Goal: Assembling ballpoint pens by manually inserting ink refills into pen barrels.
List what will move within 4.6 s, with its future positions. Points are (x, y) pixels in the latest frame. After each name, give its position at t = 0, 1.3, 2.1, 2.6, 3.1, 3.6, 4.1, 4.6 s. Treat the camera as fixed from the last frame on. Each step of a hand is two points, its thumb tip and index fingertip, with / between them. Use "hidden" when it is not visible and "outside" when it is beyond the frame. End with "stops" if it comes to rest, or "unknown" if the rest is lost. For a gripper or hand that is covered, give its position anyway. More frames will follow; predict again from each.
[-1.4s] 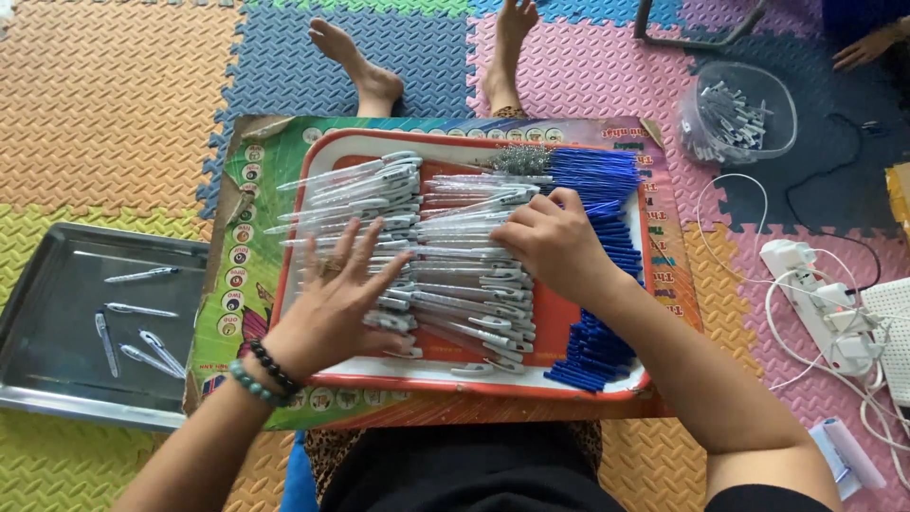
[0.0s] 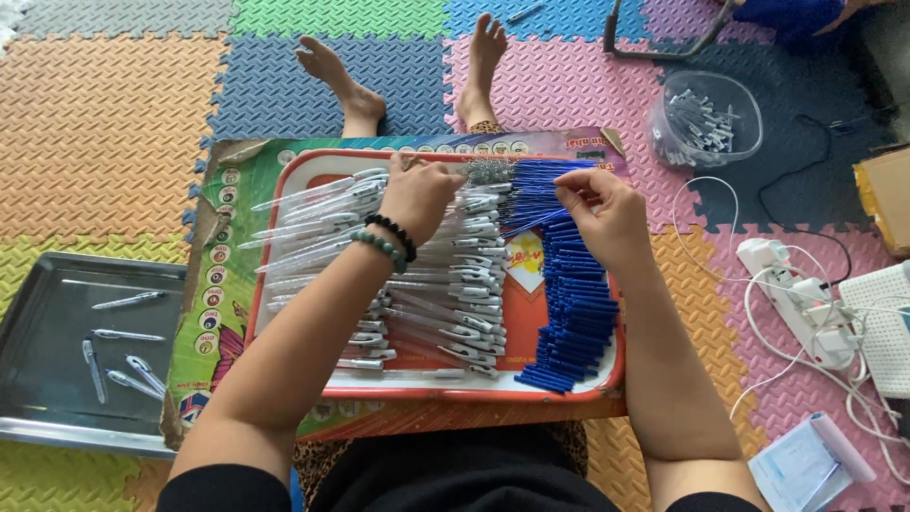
clear pen barrel with white clip: hidden (480, 255) (475, 244) (490, 247) (495, 258) (500, 265) (481, 251) (477, 238)
thin blue ink refill: hidden hidden (538, 220) (573, 189) (554, 213) (555, 213) hidden hidden
left hand: (441, 192)/(456, 188) (472, 287)/(485, 246) (465, 286)/(471, 232) (473, 294)/(482, 240) (474, 298)/(487, 244) (478, 304)/(494, 252) (471, 291)/(476, 243) (467, 282)/(472, 240)
right hand: (554, 193)/(555, 185) (546, 194)/(544, 184) (567, 219)/(572, 208) (628, 172)/(634, 165) (604, 189)/(611, 179) (602, 173)/(611, 163) (566, 239)/(567, 231) (558, 213)/(557, 200)

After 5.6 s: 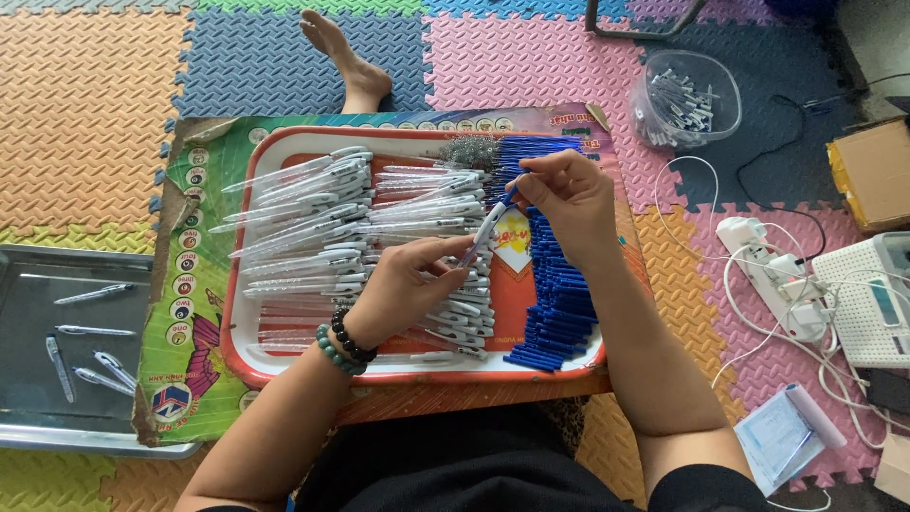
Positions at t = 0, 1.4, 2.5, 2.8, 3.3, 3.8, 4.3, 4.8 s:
clear pen barrel with white clip: (482, 236) (483, 235) (39, 322) (62, 324) (136, 331) stops
left hand: (463, 271)/(476, 231) (465, 277)/(477, 238) (34, 364)/(29, 339) (81, 289)/(46, 257) (396, 298)/(417, 283) (396, 299)/(414, 293) (463, 270)/(474, 237) (463, 284)/(476, 252)
right hand: (524, 185)/(524, 167) (508, 203)/(500, 194) (502, 158)/(497, 152) (450, 155)/(434, 133) (475, 174)/(469, 171) (508, 223)/(507, 209) (518, 212)/(519, 201) (512, 213)/(520, 201)

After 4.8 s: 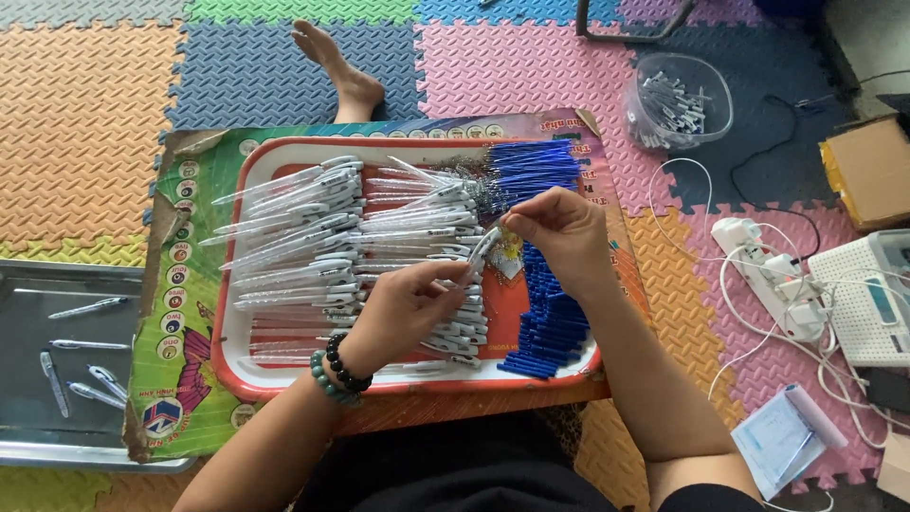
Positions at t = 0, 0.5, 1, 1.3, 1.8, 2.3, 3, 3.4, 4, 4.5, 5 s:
clear pen barrel with white clip: (478, 256) (466, 250) (459, 241) (461, 246) (468, 253) (467, 253) (471, 257) (462, 255) (464, 255) (467, 258) (469, 277)
thin blue ink refill: hidden hidden (530, 202) (548, 179) (528, 203) (528, 205) (501, 224) hidden hidden hidden hidden
left hand: (458, 296)/(470, 264) (454, 290)/(459, 257) (450, 286)/(453, 254) (451, 288)/(454, 256) (453, 291)/(459, 260) (451, 292)/(458, 260) (451, 295)/(462, 256) (451, 291)/(457, 253) (449, 290)/(456, 255) (449, 292)/(457, 255) (452, 317)/(468, 276)
right hand: (505, 224)/(513, 212) (539, 184)/(542, 175) (547, 199)/(550, 192) (604, 153)/(601, 153) (575, 167)/(572, 163) (579, 166)/(576, 163) (526, 209)/(521, 204) (548, 227)/(552, 221) (546, 233)/(550, 226) (506, 225)/(498, 221) (498, 236)/(509, 209)

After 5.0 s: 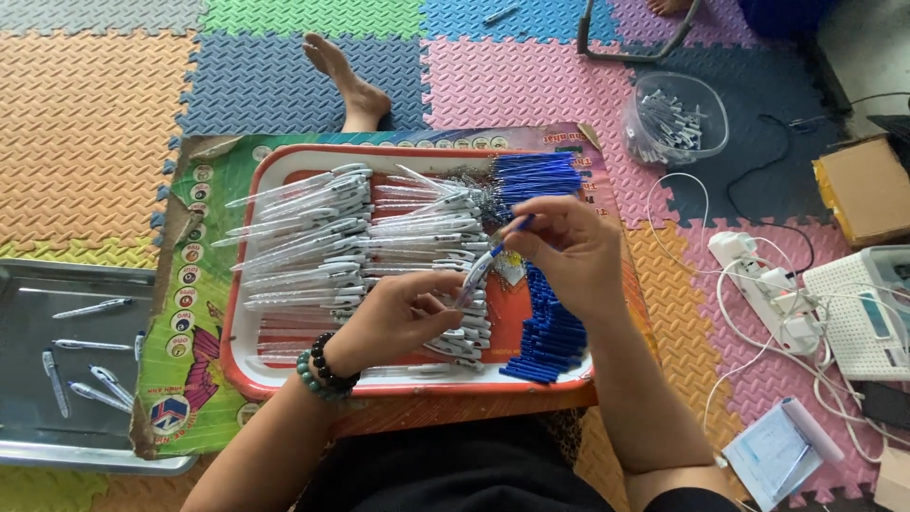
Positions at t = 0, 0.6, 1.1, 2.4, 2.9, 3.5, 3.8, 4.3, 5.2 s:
clear pen barrel with white clip: (473, 279) (475, 270) (474, 268) (37, 331) (60, 332) hidden hidden hidden hidden
left hand: (457, 318)/(473, 278) (452, 304)/(467, 273) (449, 302)/(464, 274) (43, 366)/(34, 353) (64, 364)/(62, 350) (132, 290)/(141, 269) (417, 322)/(428, 318) (455, 302)/(467, 285) (454, 308)/(470, 288)
right hand: (504, 239)/(515, 212) (521, 227)/(521, 219) (504, 242)/(504, 239) (501, 313)/(501, 296) (507, 310)/(499, 295) (501, 299)/(489, 286) (496, 275)/(498, 261) (509, 257)/(523, 244) (491, 271)/(489, 263)

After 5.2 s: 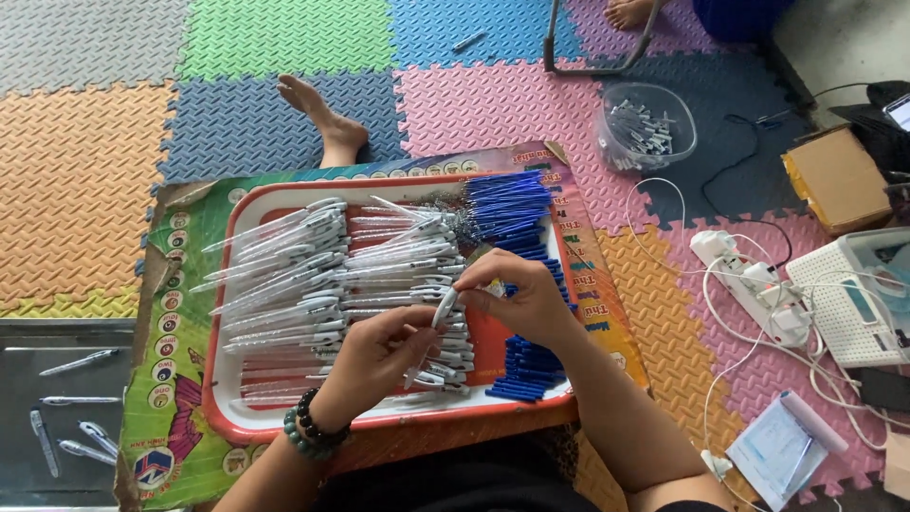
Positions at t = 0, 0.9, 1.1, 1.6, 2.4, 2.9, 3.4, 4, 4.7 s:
clear pen barrel with white clip: (439, 319) (418, 314) (420, 313) (421, 312) (435, 323) (437, 321) (421, 320) (415, 325) (427, 334)
thin blue ink refill: hidden hidden (507, 236) (521, 234) (491, 258) (475, 271) hidden hidden hidden
left hand: (427, 335)/(441, 314) (415, 330)/(423, 303) (416, 331)/(423, 302) (418, 329)/(428, 301) (427, 339)/(439, 313) (428, 340)/(441, 312) (424, 344)/(422, 283) (420, 344)/(410, 274) (427, 349)/(431, 282)
right hand: (459, 296)/(455, 288) (523, 224)/(524, 224) (524, 234)/(528, 228) (549, 208)/(551, 205) (530, 209)/(526, 205) (499, 233)/(497, 234) (538, 265)/(535, 252) (533, 276)/(533, 263) (475, 277)/(469, 269)

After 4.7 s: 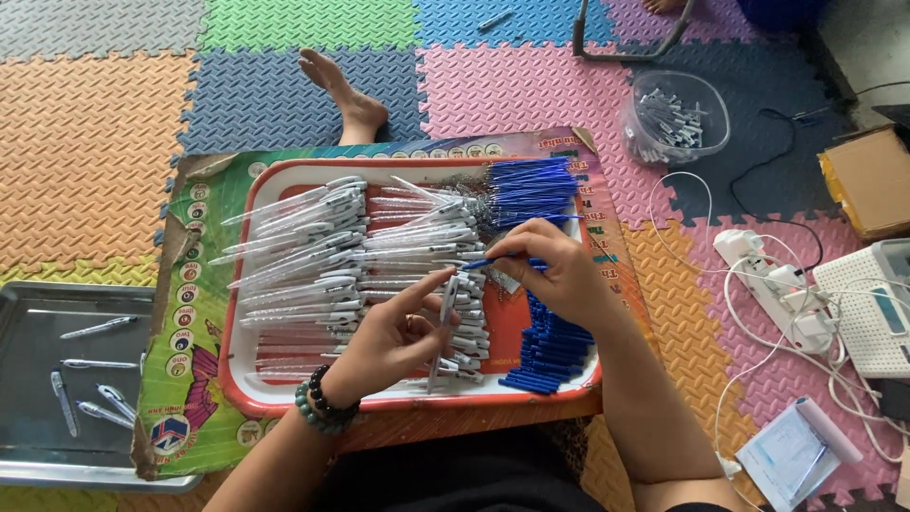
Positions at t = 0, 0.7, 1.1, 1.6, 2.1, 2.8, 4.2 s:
clear pen barrel with white clip: (444, 319) (455, 323) (453, 324) (453, 321) (353, 289) hidden hidden
left hand: (443, 334)/(450, 267) (447, 347)/(465, 284) (448, 342)/(463, 287) (443, 340)/(457, 293) (373, 318)/(375, 264) (58, 357)/(24, 331) (446, 310)/(461, 281)
right hand: (495, 264)/(489, 255) (486, 265)/(485, 253) (482, 269)/(479, 260) (477, 280)/(474, 277) (506, 241)/(504, 219) (516, 255)/(518, 250) (500, 255)/(500, 243)

